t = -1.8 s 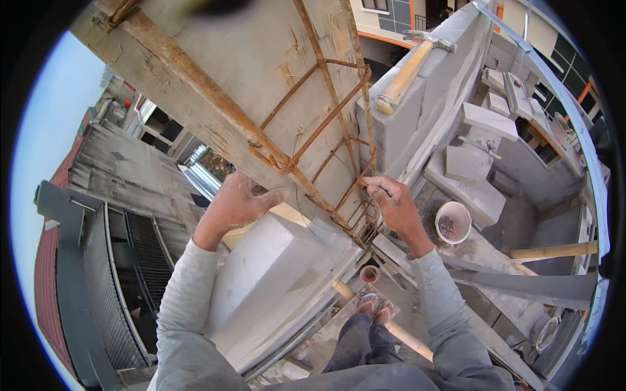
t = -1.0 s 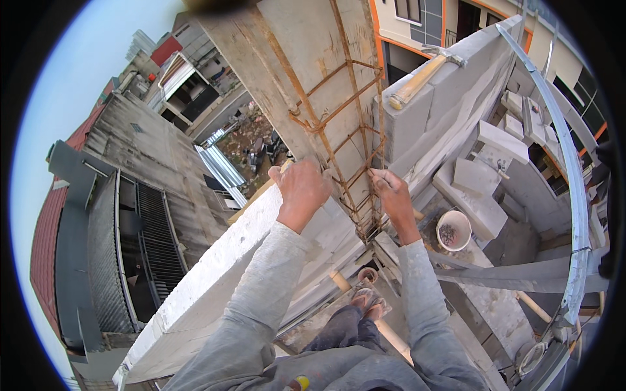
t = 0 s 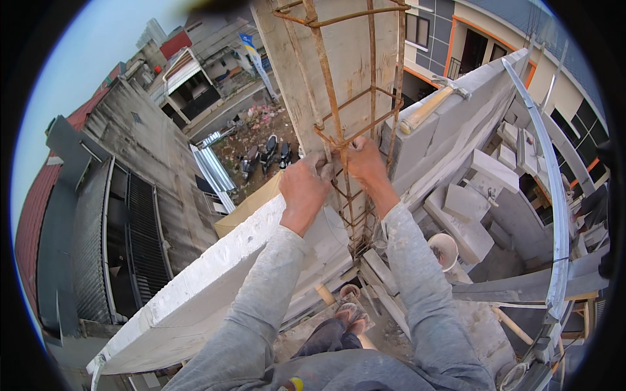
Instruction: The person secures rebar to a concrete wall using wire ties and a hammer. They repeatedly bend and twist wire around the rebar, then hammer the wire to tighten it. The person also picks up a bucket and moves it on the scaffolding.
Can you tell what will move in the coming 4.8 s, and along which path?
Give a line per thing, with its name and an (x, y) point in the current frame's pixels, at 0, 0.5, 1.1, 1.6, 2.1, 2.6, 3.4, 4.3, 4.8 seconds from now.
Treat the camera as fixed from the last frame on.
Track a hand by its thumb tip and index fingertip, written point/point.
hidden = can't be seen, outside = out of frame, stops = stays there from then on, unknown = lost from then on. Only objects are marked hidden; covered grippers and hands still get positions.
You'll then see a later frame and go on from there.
thin tie wire: (330, 166) (337, 166) (349, 165) (342, 162) (336, 166) (337, 161) (314, 183) (286, 199) (293, 202)
left hand: (327, 169)/(325, 161) (334, 166)/(326, 165) (343, 176)/(336, 166) (344, 166)/(340, 163) (334, 172)/(339, 173) (342, 173)/(352, 171) (298, 206)/(302, 191) (247, 241)/(265, 215) (255, 247)/(276, 219)
right hand: (339, 146)/(337, 152) (351, 139)/(348, 136) (367, 141)/(361, 152) (356, 173)/(349, 160) (346, 188)/(345, 179) (350, 190)/(346, 174) (345, 181)/(345, 182) (347, 183)/(348, 177) (349, 156)/(348, 148)

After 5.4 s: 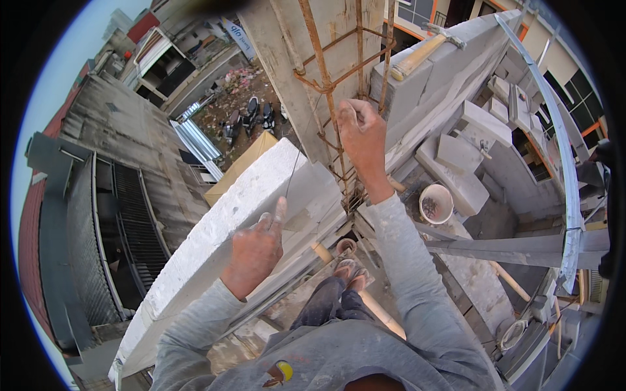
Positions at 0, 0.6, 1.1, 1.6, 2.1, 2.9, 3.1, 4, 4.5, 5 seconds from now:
thin tie wire: (292, 174) (303, 173) (300, 163) (300, 162) (298, 161) (299, 166) (298, 167) (382, 117) (382, 138) (374, 126)
left hand: (274, 232)/(283, 199) (290, 229)/(296, 199) (282, 228)/(290, 198) (277, 226)/(286, 198) (276, 228)/(283, 200) (272, 237)/(280, 208) (269, 238)/(277, 211) (359, 226)/(354, 198) (372, 126)/(368, 123) (367, 123)/(363, 114)
right hand: (341, 105)/(341, 107) (302, 207)/(303, 201) (375, 141)/(380, 134) (399, 124)/(395, 119) (409, 110)/(410, 107) (412, 99)/(418, 95) (414, 96)/(421, 96) (414, 95)/(419, 97) (392, 141)/(389, 152) (379, 132)/(379, 123)

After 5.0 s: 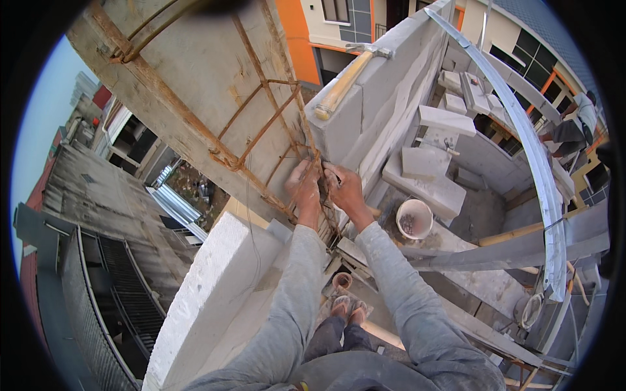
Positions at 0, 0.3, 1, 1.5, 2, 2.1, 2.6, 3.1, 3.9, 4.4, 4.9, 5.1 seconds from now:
thin tie wire: (322, 168) (320, 167) (335, 147) (338, 142) (357, 132) (354, 127) (348, 115) hidden hidden hidden hidden (325, 102)
left hand: (314, 167)/(309, 158) (305, 164)/(310, 158) (303, 148)/(319, 158) (308, 157)/(316, 163) (366, 146)/(358, 132) (364, 140)/(351, 127) (348, 110)/(354, 109) (354, 116)/(344, 109) (318, 86)/(309, 85) (312, 82)/(299, 72) (327, 96)/(322, 88) (344, 106)/(338, 99)
right hand: (327, 173)/(325, 164) (327, 173)/(324, 163) (357, 147)/(359, 144) (357, 132)/(356, 129) (359, 128)/(359, 127) (356, 125)/(358, 124) (366, 154)/(383, 137) (403, 380)/(404, 382) (418, 245)/(420, 243) (404, 225)/(406, 219) (399, 220)/(400, 216) (410, 219)/(412, 217)

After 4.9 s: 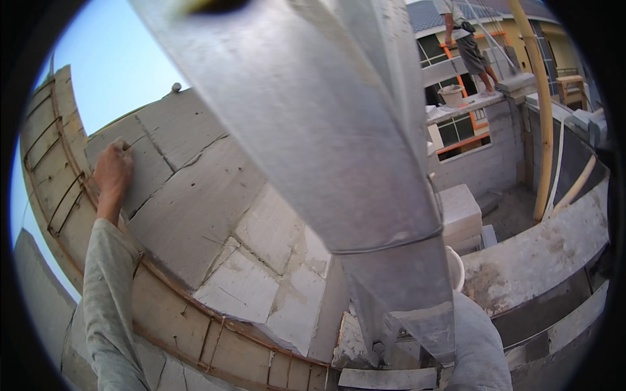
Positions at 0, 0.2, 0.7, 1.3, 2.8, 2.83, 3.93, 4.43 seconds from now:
thin tie wire: hidden (110, 146) (127, 174) (134, 194) (143, 206) (140, 206) (149, 200) (144, 202)
small steel nail: hidden hidden hidden (160, 161) (160, 170) (156, 169) (164, 176) (159, 176)
left hand: (126, 150)/(124, 147) (133, 145)/(131, 146) (146, 148)/(149, 148) (150, 150)/(161, 157) (158, 179)/(166, 181) (157, 178)/(165, 180) (169, 183)/(180, 184) (157, 185)/(168, 187)
right hand: (424, 299)/(423, 294) (433, 284)/(434, 280) outside (154, 154)/(166, 160) (162, 156)/(168, 156) (158, 157)/(164, 156) (157, 166)/(157, 165) (157, 169)/(160, 166)

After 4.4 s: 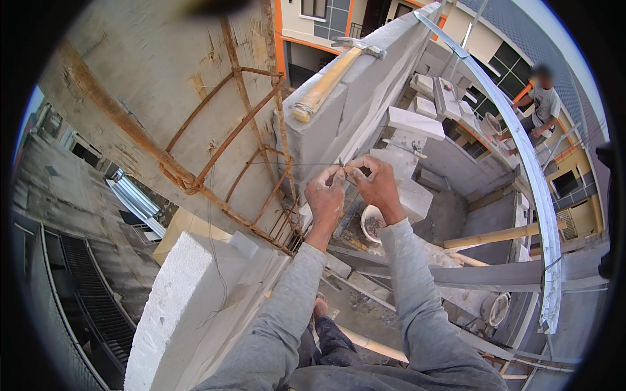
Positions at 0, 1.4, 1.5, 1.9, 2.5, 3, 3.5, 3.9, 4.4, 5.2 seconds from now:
claw hammer with wooden handle: (329, 80) (329, 80) (329, 80) (329, 80) (329, 80) (329, 80) (342, 68) (371, 61) (374, 140) (368, 143)
thin tie wire: (313, 164) (317, 178) (316, 176) (321, 179) (311, 176) (315, 171) (309, 162) stops
small steel nail: (341, 164) (353, 198) (350, 195) (345, 199) (337, 202) (346, 188) (345, 166) (343, 158) (345, 152) (338, 155)
left hand: (339, 172)/(339, 170) (348, 193)/(358, 193) (352, 197)/(357, 193) (350, 205)/(345, 194) (340, 208)/(339, 197) (346, 183)/(345, 187) (345, 173)/(342, 169) (346, 164)/(343, 158) (343, 159)/(345, 155) (335, 153)/(341, 151)
right hand: (350, 172)/(352, 168) (357, 197)/(359, 189) (356, 196)/(358, 188) (355, 197)/(357, 192) (347, 206)/(345, 204) (354, 199)/(354, 195) (312, 78)/(346, 73) (365, 74)/(368, 79) (348, 152)/(356, 153) (345, 155)/(348, 156)

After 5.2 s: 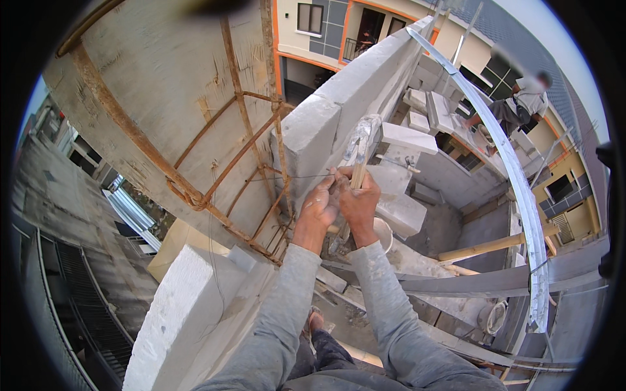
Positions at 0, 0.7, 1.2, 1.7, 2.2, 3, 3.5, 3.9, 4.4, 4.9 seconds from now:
claw hammer with wooden handle: (361, 161) (371, 198) (357, 199) (364, 202) (355, 195) (351, 203) (354, 199) (364, 200) (347, 191) (361, 197)
small steel nail: (333, 173) (327, 157) stops
left hand: (330, 171)/(335, 169) (331, 161)/(331, 158) (330, 161)/(331, 152) (327, 158)/(330, 155) (327, 159)/(328, 156) (318, 192)/(304, 189) (307, 185)/(283, 185) (300, 183)/(281, 180) stops
right hand: (339, 173)/(342, 173) (355, 214)/(355, 204) (344, 213)/(349, 203) (344, 214)/(348, 203) (341, 209)/(345, 201) (338, 215)/(343, 210) (338, 214)/(343, 208) (339, 212)/(342, 203) (340, 207)/(342, 201) (340, 207)/(342, 197)

